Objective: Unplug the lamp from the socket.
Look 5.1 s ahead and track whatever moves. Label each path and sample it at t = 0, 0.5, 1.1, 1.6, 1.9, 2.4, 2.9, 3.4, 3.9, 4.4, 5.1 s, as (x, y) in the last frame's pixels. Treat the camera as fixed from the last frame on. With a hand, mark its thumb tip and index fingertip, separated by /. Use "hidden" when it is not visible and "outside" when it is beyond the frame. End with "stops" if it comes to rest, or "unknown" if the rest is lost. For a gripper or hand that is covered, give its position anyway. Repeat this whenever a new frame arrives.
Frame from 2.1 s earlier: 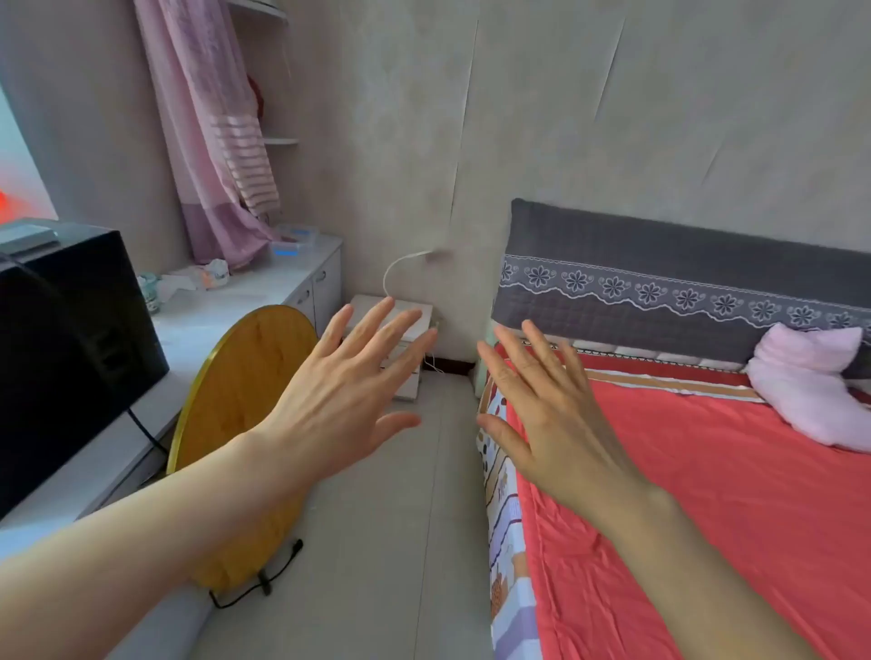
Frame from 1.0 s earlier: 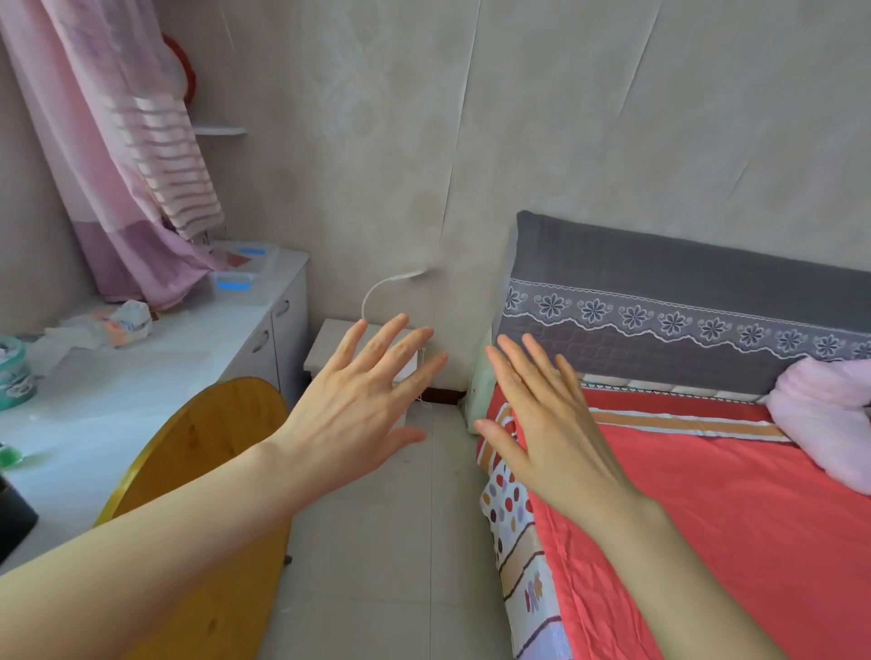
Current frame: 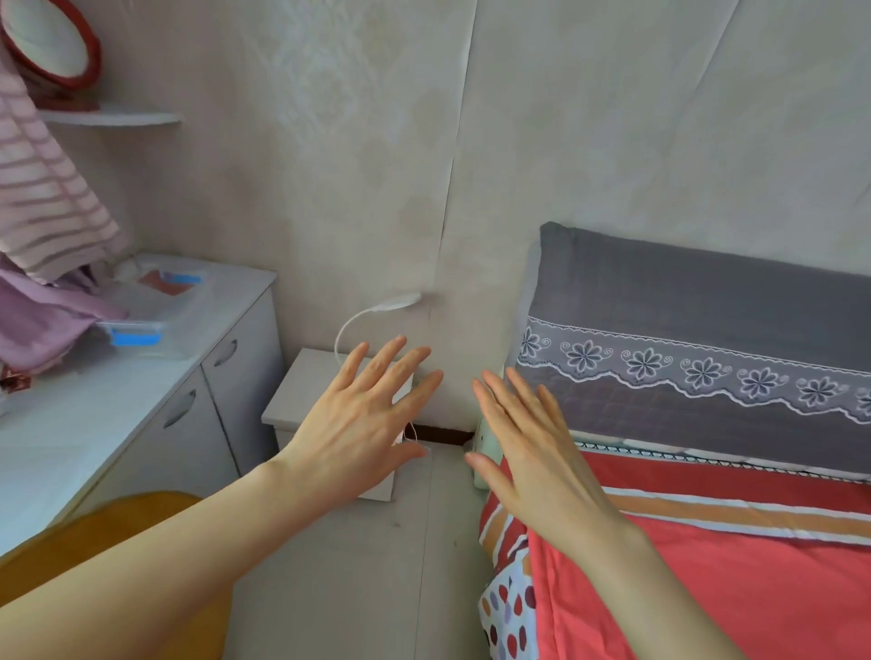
left hand: (419, 454)/(432, 377) (389, 357)/(401, 305) (419, 335)/(427, 295) (440, 338)/(437, 309) (436, 353)/(433, 327) (428, 366)/(436, 347) (423, 399)/(425, 382) (427, 402)/(422, 393) (420, 410)/(419, 404) (414, 413)/(413, 398) (415, 415)/(416, 401)
right hand: (469, 447)/(477, 381) (421, 339)/(430, 299) (441, 316)/(448, 286) (465, 313)/(466, 292) (458, 325)/(458, 308) (447, 356)/(446, 348) (438, 376)/(436, 377) (432, 385)/(432, 389) (419, 388)/(425, 395) stops

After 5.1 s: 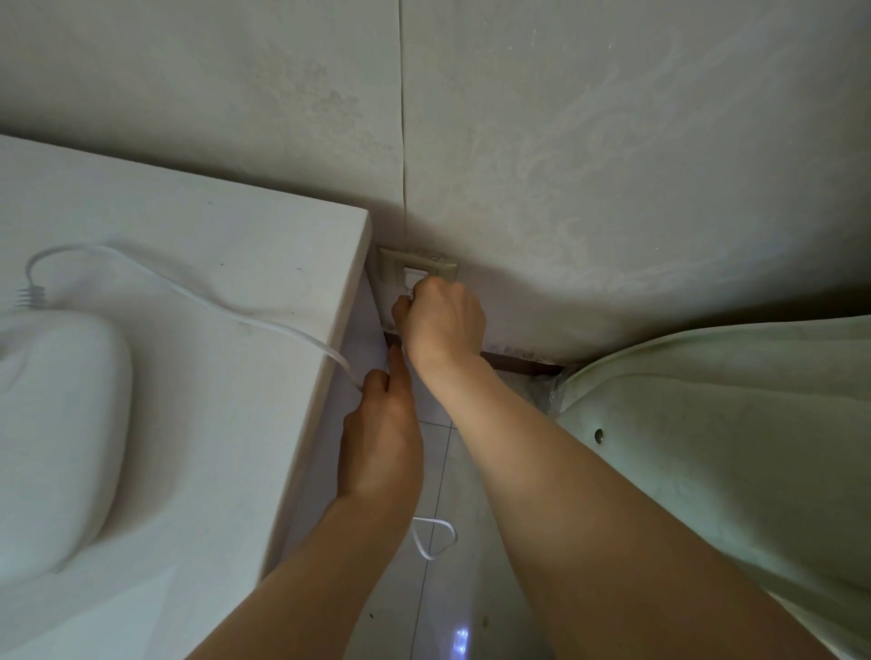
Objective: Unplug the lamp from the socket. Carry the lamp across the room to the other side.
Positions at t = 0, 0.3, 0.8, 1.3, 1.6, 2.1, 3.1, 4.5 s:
white gooseneck desk lamp: (44, 429) (44, 429) (44, 429) (44, 429) (44, 429) (44, 429) outside hidden
white power plug with cord: (415, 279) (403, 319) (443, 263) outside hidden hidden outside hidden
left hand: (378, 410)/(390, 342) (394, 443)/(400, 390) (389, 459)/(411, 352) (323, 471)/(394, 367) (70, 470)/(106, 437) outside unknown
right hand: (414, 297)/(417, 316) (407, 329)/(409, 351) (434, 286)/(454, 324) (400, 200)/(420, 272) (66, 219)/(44, 222) outside outside unknown

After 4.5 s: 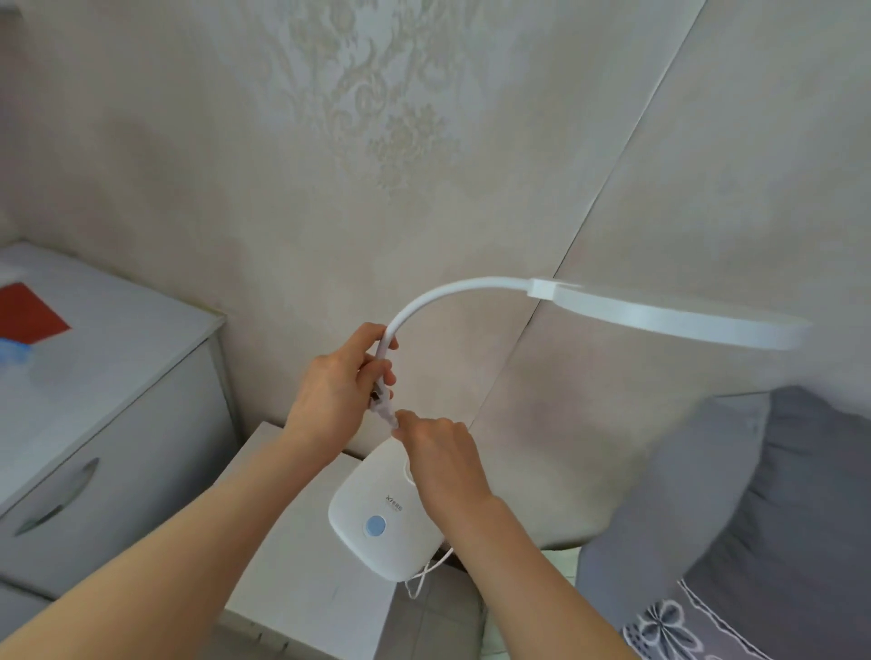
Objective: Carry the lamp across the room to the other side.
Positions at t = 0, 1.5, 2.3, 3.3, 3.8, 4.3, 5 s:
white gooseneck desk lamp: (391, 331) outside hidden hidden hidden hidden hidden
white power plug with cord: (382, 406) outside hidden hidden hidden hidden hidden
right hand: (416, 433)/(401, 425) outside unknown

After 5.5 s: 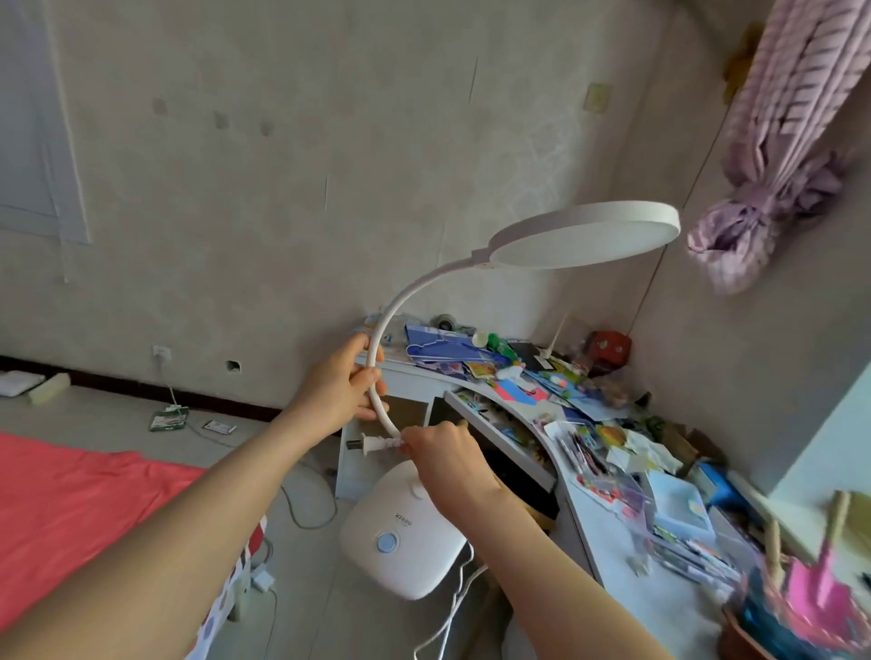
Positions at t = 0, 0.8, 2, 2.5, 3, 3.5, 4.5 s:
white gooseneck desk lamp: (376, 337) (347, 278) (322, 249) (267, 228) (222, 213) (194, 213) (118, 190)
white power plug with cord: (372, 444) (345, 349) (333, 296) (280, 273) (238, 256) (216, 252) (146, 236)
left hand: (375, 369)/(384, 364) (345, 298)/(350, 293) (323, 263)/(332, 255) (269, 241)/(275, 235) (225, 228)/(231, 223) (200, 224)/(202, 221) (128, 204)/(134, 198)
right hand: (414, 453)/(404, 445) (377, 349)/(371, 349) (351, 291)/(351, 296) (298, 268)/(299, 272) (254, 251)/(257, 257) (228, 245)/(227, 250) (154, 228)/(159, 233)

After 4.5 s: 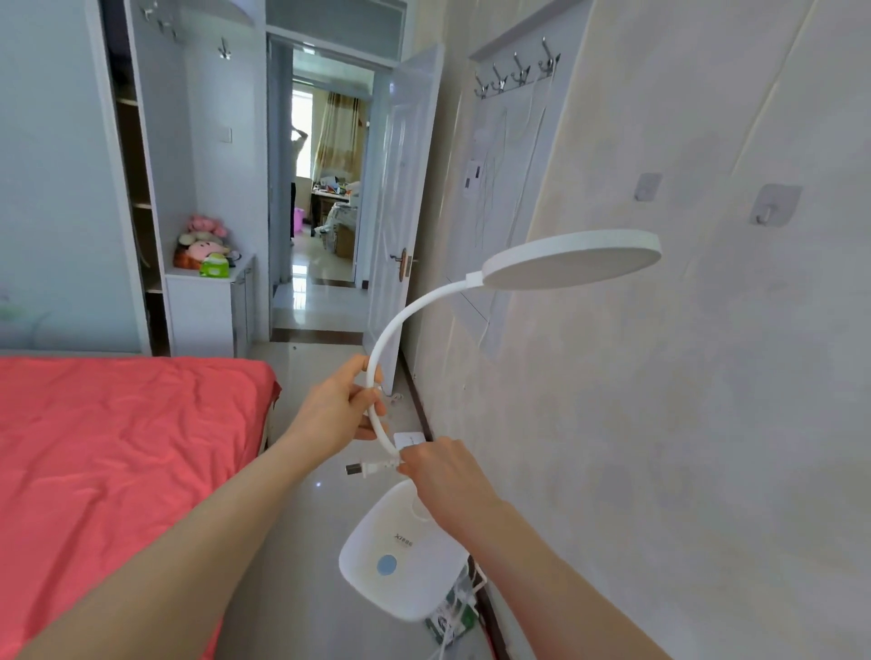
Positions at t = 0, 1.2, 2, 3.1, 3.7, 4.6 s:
white gooseneck desk lamp: (376, 354) (369, 262) (350, 226) (360, 209) (340, 197) (325, 192)
white power plug with cord: (372, 468) (375, 324) (349, 277) (362, 248) (340, 233) (329, 223)
left hand: (373, 389)/(382, 381) (370, 281)/(378, 275) (349, 241)/(354, 237) (360, 220)/(366, 214) (339, 208)/(344, 204) (326, 202)/(328, 200)
right hand: (402, 456)/(413, 466) (393, 320)/(396, 324) (367, 276)/(365, 278) (374, 246)/(372, 247) (351, 234)/(350, 234) (337, 222)/(336, 223)

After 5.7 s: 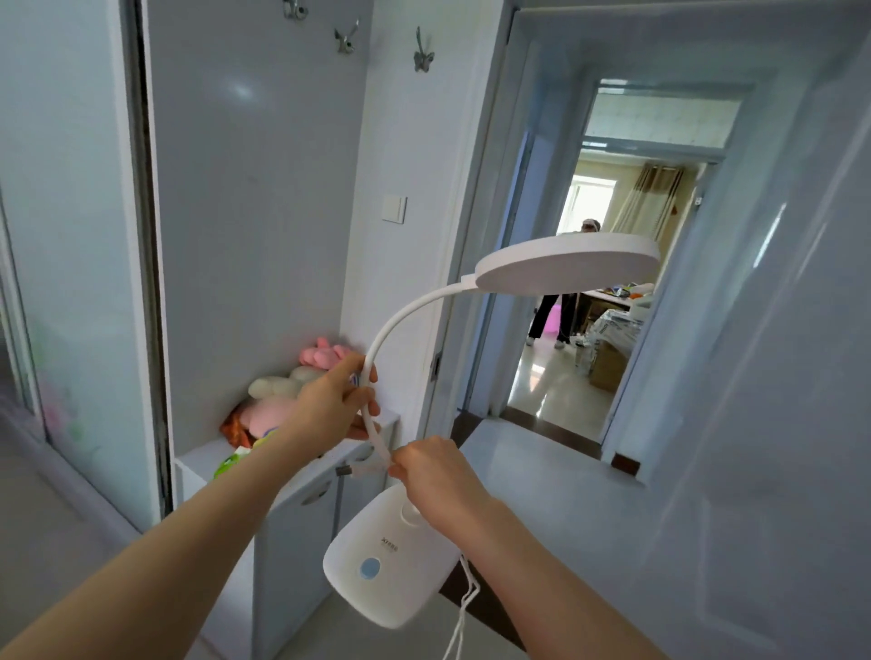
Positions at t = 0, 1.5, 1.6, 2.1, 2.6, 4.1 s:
white gooseneck desk lamp: (372, 350) (237, 312) (227, 317) (170, 317) (38, 291) outside
white power plug with cord: (361, 468) (263, 400) (256, 405) (211, 407) (82, 382) outside
left hand: (360, 392)/(372, 378) (243, 342)/(258, 332) (236, 346)/(246, 336) (182, 349)/(189, 337) (48, 322)/(64, 309) outside
right hand: (394, 465)/(393, 464) (282, 380)/(284, 387) (279, 383)/(281, 391) (231, 387)/(232, 390) (111, 364)/(119, 371) outside

